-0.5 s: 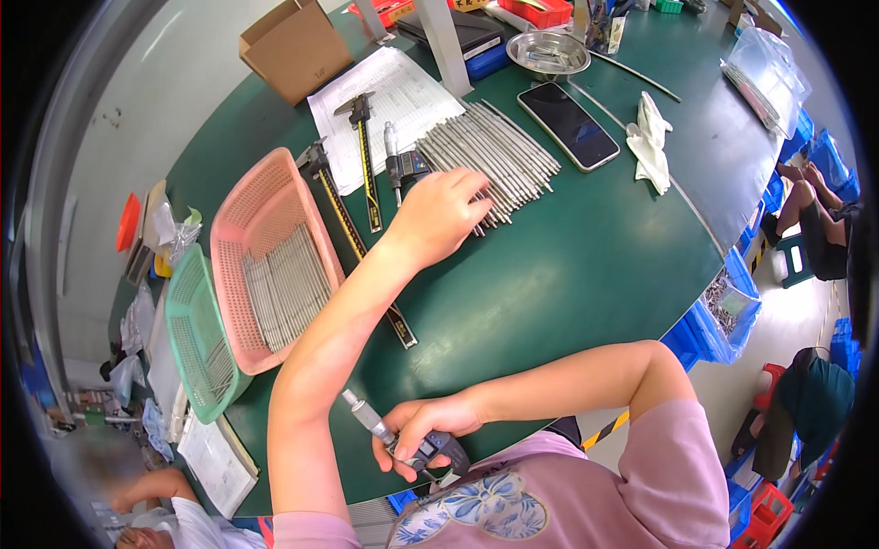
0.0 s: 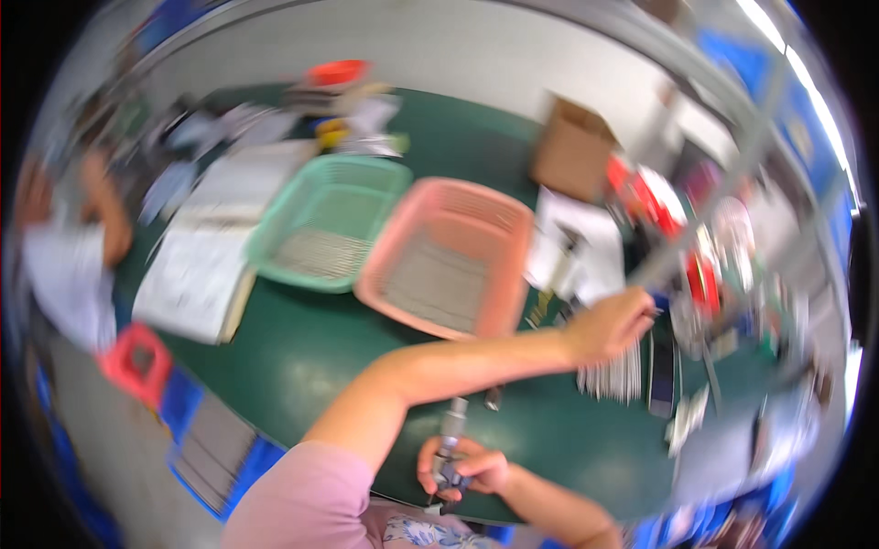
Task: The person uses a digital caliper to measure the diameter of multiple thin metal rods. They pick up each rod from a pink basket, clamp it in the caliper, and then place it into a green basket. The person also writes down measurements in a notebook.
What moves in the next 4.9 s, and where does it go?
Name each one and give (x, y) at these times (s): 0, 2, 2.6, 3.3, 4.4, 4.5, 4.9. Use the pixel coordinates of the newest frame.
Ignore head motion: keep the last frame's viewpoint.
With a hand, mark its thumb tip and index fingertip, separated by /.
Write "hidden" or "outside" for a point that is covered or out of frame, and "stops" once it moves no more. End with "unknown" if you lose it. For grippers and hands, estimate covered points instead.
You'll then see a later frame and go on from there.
digital micrometer: (448, 464) (337, 185) (345, 169) (362, 178) (344, 179) (347, 179) (359, 178)
left hand: (638, 322)/(639, 313) (314, 253)/(307, 251) (327, 236)/(315, 227) (331, 242)/(325, 233) (327, 242)/(320, 236) stops
right hand: (469, 466)/(427, 468) (361, 91)/(309, 173) (355, 94)/(325, 161) (375, 105)/(337, 165) (353, 99)/(324, 169) (354, 99)/(326, 169) (376, 105)/(329, 167)

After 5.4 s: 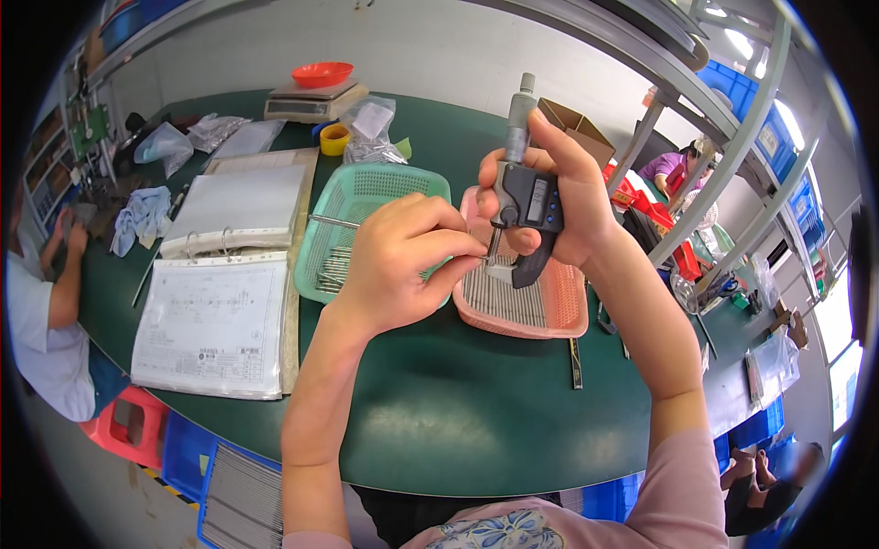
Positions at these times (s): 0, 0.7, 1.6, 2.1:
digital micrometer: (525, 192) (495, 178) (496, 175) hidden
thin metal rod: (358, 226) (428, 237) (482, 330) (503, 366)
left hand: (471, 261)/(468, 253) (453, 250)/(457, 235) (460, 238)/(460, 229) (568, 429)/(561, 423)
right hand: (541, 112)/(488, 179) (509, 111)/(460, 165) (504, 108)/(472, 154) (620, 329)/(594, 358)

